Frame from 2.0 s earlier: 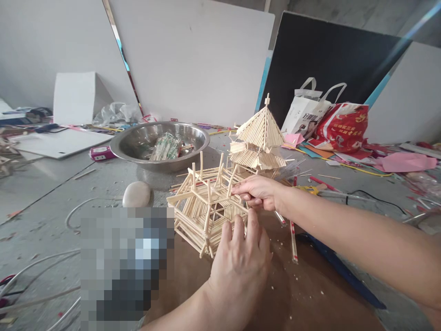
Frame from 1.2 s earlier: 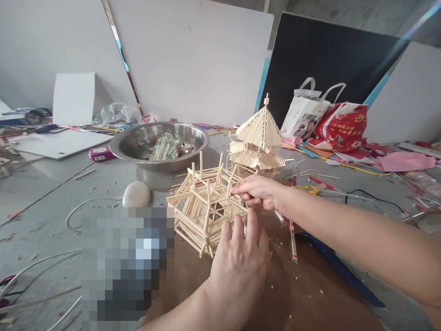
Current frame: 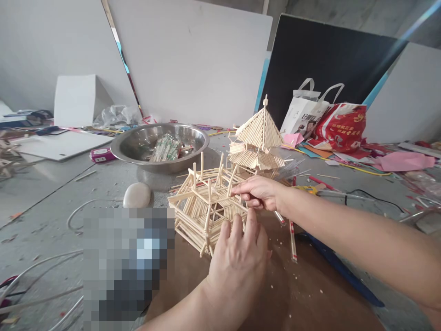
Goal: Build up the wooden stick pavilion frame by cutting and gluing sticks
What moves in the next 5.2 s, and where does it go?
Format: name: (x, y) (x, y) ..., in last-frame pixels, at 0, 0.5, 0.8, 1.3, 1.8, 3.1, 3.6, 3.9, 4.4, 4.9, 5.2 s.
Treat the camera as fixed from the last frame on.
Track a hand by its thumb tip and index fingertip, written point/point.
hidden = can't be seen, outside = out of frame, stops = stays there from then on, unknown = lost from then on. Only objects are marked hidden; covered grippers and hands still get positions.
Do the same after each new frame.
hexagonal wooden stick pavilion frame: (210, 209) (211, 207) (216, 209) (211, 209) (214, 214) (253, 274) (253, 274) (253, 274) (251, 277) (254, 278) (254, 280)
left hand: (263, 246)/(261, 232) (266, 249)/(266, 229) (224, 198)/(221, 187) (173, 184)/(170, 184) (182, 189)/(183, 194) (205, 247)/(214, 242) (201, 246)/(211, 243) (188, 239)/(201, 235) (205, 229)/(215, 228) (212, 239)/(212, 233) (205, 232)/(214, 228)
right hand: (232, 193)/(234, 195) (249, 187)/(252, 191) (248, 191)/(250, 193) (241, 191)/(243, 193) (246, 193)/(247, 196) (308, 266)/(299, 267) (310, 251)/(308, 257) (311, 244)/(307, 246) (260, 211)/(256, 210) (255, 208)/(254, 209) (256, 205)/(255, 207)

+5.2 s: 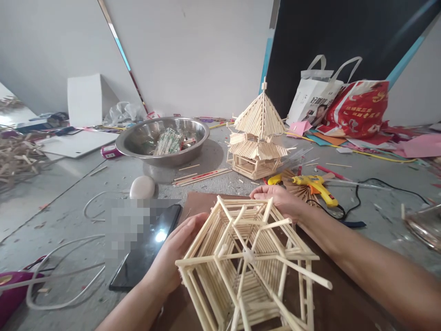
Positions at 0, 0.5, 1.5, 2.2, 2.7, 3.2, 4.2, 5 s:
left hand: (201, 222)/(210, 218) (201, 218)/(219, 217) (202, 220)/(219, 229) (201, 219)/(218, 230) (202, 219)/(221, 226) (203, 221)/(224, 231) (204, 221)/(220, 230) (205, 221)/(220, 227)
right hand: (252, 196)/(252, 197) (251, 187)/(250, 199) (257, 201)/(250, 201) (248, 211)/(249, 210) (249, 211)/(249, 211) (250, 214)/(249, 213) (268, 189)/(273, 191) (254, 212)/(239, 210)

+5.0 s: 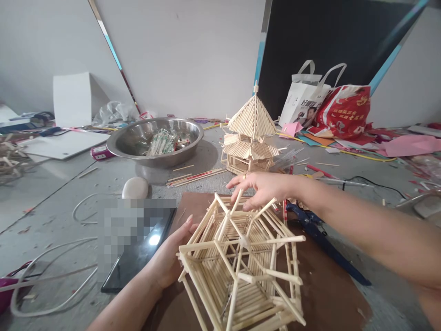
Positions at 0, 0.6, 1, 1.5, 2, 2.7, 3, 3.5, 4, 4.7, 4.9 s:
left hand: (199, 220)/(215, 226) (198, 220)/(215, 227) (199, 222)/(215, 229) (199, 221)/(205, 215) (197, 223)/(206, 213) (205, 232)/(218, 222) (214, 226)/(221, 236) (205, 208)/(204, 213) (202, 190)/(203, 202) (208, 190)/(221, 200) (210, 192)/(221, 200)

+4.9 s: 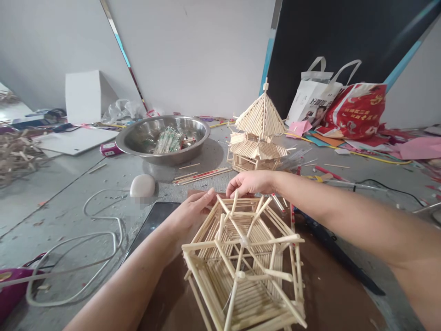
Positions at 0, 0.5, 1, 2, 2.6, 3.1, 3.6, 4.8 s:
left hand: (217, 191)/(228, 200) (217, 196)/(221, 204) (220, 201)/(220, 205) (216, 197)/(211, 207) (219, 198)/(214, 207) (220, 199)/(215, 208) (221, 199)/(218, 207) (222, 199)/(222, 206)
right hand: (231, 200)/(230, 200) (239, 191)/(236, 191) (240, 190)/(238, 188) (244, 209)/(232, 204) (242, 207)/(230, 202) (236, 210)/(230, 207) (234, 204)/(237, 205) (244, 202)/(238, 200)

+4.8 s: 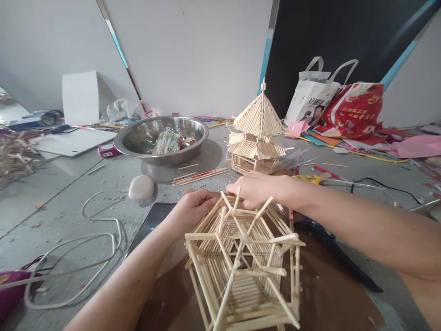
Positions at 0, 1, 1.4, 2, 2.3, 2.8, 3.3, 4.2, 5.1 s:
left hand: (221, 199)/(221, 206) (215, 217)/(209, 231) (208, 206)/(199, 220) (218, 212)/(223, 213) (220, 214)/(223, 219) (214, 190)/(213, 196) (198, 173)/(201, 187) (198, 180)/(197, 184) (217, 197)/(220, 197)
right hand: (243, 202)/(237, 200) (242, 190)/(250, 195) (256, 187)/(264, 193) (319, 132)/(317, 143) (272, 184)/(272, 183) (262, 201)/(254, 196) (270, 186)/(266, 186) (303, 194)/(299, 196) (309, 191)/(316, 192)

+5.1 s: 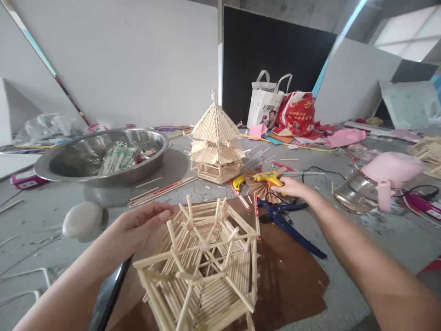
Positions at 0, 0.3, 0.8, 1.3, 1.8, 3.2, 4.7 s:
hexagonal wooden stick pavilion frame: (201, 267) (201, 267) (201, 267) (202, 263) (204, 261) (203, 274) (203, 278)
yellow hot glue gun: (269, 179) (273, 177) (268, 172) (284, 159) (289, 166) (282, 173) (282, 173)
brown pleated paper fan: (263, 188) (267, 187) (260, 181) (278, 169) (282, 172) (272, 176) (272, 176)
left hand: (173, 215)/(179, 213) (174, 215)/(179, 213) (173, 215)/(177, 212) (175, 221)/(182, 212) (181, 222)/(191, 211) (185, 220)/(190, 209) (186, 224)/(193, 210)
right hand: (272, 189)/(277, 188) (275, 184)/(276, 184) (267, 183)/(269, 182) (285, 173)/(286, 170) (287, 173)/(289, 172) (233, 205)/(230, 198) (223, 235)/(212, 208)

